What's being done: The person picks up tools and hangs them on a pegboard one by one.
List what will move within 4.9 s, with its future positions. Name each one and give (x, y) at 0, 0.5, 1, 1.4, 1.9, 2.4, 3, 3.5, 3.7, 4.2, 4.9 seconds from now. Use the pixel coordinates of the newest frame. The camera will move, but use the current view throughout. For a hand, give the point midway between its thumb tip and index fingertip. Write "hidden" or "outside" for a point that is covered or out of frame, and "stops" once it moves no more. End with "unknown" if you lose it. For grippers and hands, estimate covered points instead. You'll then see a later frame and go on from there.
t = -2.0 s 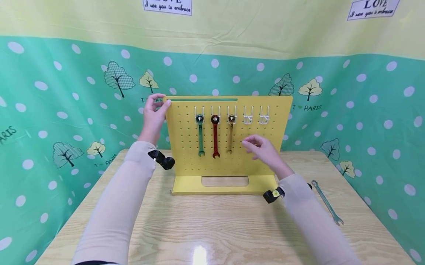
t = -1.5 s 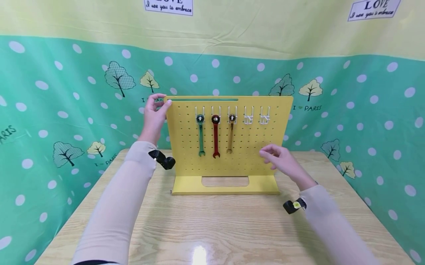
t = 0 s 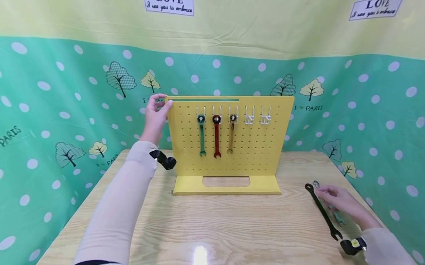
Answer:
black wrench: (323, 211) (323, 211) (323, 211) (323, 210) (322, 209) (322, 209) (322, 208) (321, 207) (320, 203) (310, 192) (281, 164)
right hand: (317, 192) (318, 200) (317, 202) (318, 206) (320, 205) (318, 205) (317, 203) (317, 201) (315, 198) (305, 184) (278, 158)

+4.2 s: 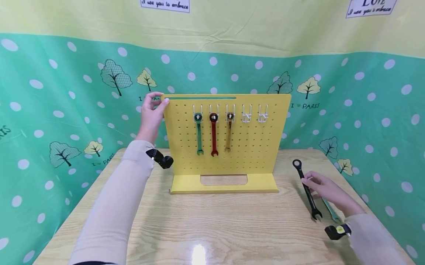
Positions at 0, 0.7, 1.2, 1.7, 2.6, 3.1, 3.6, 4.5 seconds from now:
black wrench: (307, 189) (278, 162) (261, 147) (253, 142) (246, 139) stops
right hand: (302, 182) (275, 157) (260, 142) (250, 136) (244, 136) (245, 136) (255, 143) (293, 169)

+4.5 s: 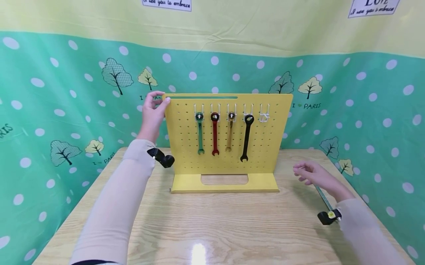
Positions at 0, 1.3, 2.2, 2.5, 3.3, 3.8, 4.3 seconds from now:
silver wrench: (326, 201) (326, 200) (324, 200) (321, 198) (307, 173) (294, 158) (278, 145)
right hand: (294, 169) (322, 200) (320, 199) (317, 196) (305, 170) (293, 156) (277, 143)

